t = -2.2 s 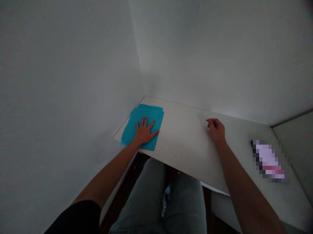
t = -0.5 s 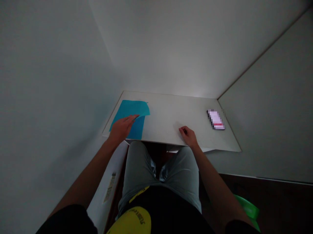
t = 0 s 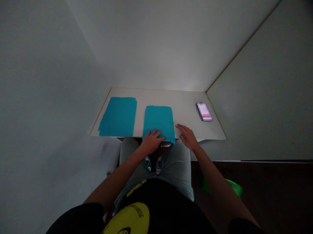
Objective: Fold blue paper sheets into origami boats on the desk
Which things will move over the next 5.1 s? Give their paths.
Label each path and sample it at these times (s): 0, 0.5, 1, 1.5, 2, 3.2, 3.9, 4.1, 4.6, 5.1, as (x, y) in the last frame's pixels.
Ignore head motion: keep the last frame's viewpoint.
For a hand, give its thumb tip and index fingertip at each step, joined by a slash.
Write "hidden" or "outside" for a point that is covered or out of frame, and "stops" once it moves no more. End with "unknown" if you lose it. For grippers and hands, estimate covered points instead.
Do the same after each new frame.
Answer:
blue paper sheet: (159, 124) (164, 129) (163, 117) (164, 129) (161, 127) stops
left hand: (160, 141)/(165, 138) (162, 139)/(165, 124) (153, 117)/(153, 116) (149, 119)/(150, 120) (151, 121)/(150, 116) (160, 127)/(154, 116) (157, 127)/(147, 115) (156, 127)/(149, 115) (161, 135)/(162, 125) (164, 134)/(164, 124)
right hand: (180, 135)/(175, 126) (175, 133)/(172, 130) (174, 120)/(173, 116) (179, 122)/(176, 123) (174, 124)/(173, 119) (165, 124)/(166, 116) (169, 126)/(176, 117) (169, 127)/(174, 118) (165, 135)/(163, 125) (160, 131)/(161, 122)

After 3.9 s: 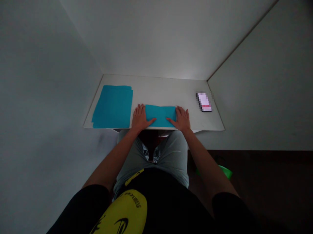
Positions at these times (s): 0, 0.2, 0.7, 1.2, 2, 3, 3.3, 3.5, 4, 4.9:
left hand: (155, 118)/(145, 105) (154, 118)/(146, 105) (159, 126)/(159, 116) (162, 126)/(162, 115) (165, 130)/(163, 115) (156, 129)/(158, 121) (155, 122)/(157, 117) (158, 123)/(162, 120) (158, 132)/(159, 121) (152, 113)/(150, 115)
right hand: (167, 117)/(174, 108) (168, 118)/(173, 108) (163, 126)/(161, 116) (158, 122)/(159, 113) (164, 129)/(164, 116) (168, 127)/(168, 120) (171, 120)/(170, 117) (170, 120)/(167, 115) (161, 132)/(163, 119) (175, 115)/(175, 116)

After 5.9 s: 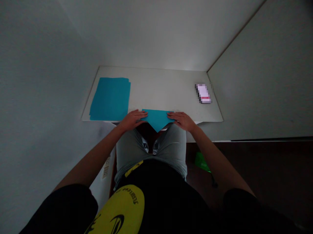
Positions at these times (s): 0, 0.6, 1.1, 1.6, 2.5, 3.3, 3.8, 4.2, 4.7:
blue paper sheet: (157, 119) (158, 119) (158, 118) (158, 119) (157, 116) (159, 112) (161, 105) (160, 105) (161, 108)
left hand: (144, 121)/(148, 116) (147, 117)/(147, 117) (146, 117)/(144, 110) (147, 115)/(148, 113) (146, 122)/(149, 115) (148, 113)/(147, 113) (151, 111)/(148, 109) (150, 109)/(148, 109) (151, 110)/(146, 112)
right hand: (172, 121)/(165, 117) (170, 121)/(168, 120) (168, 116)/(167, 109) (169, 115)/(168, 110) (147, 127)/(147, 114) (171, 116)/(172, 116) (170, 109)/(172, 108) (170, 111)/(171, 107) (169, 108)/(172, 105)

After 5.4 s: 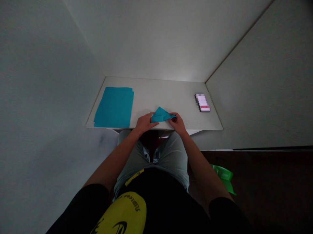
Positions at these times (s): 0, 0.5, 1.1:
right hand: (168, 120)/(169, 115) (167, 119)/(171, 112) (165, 117)/(174, 108)

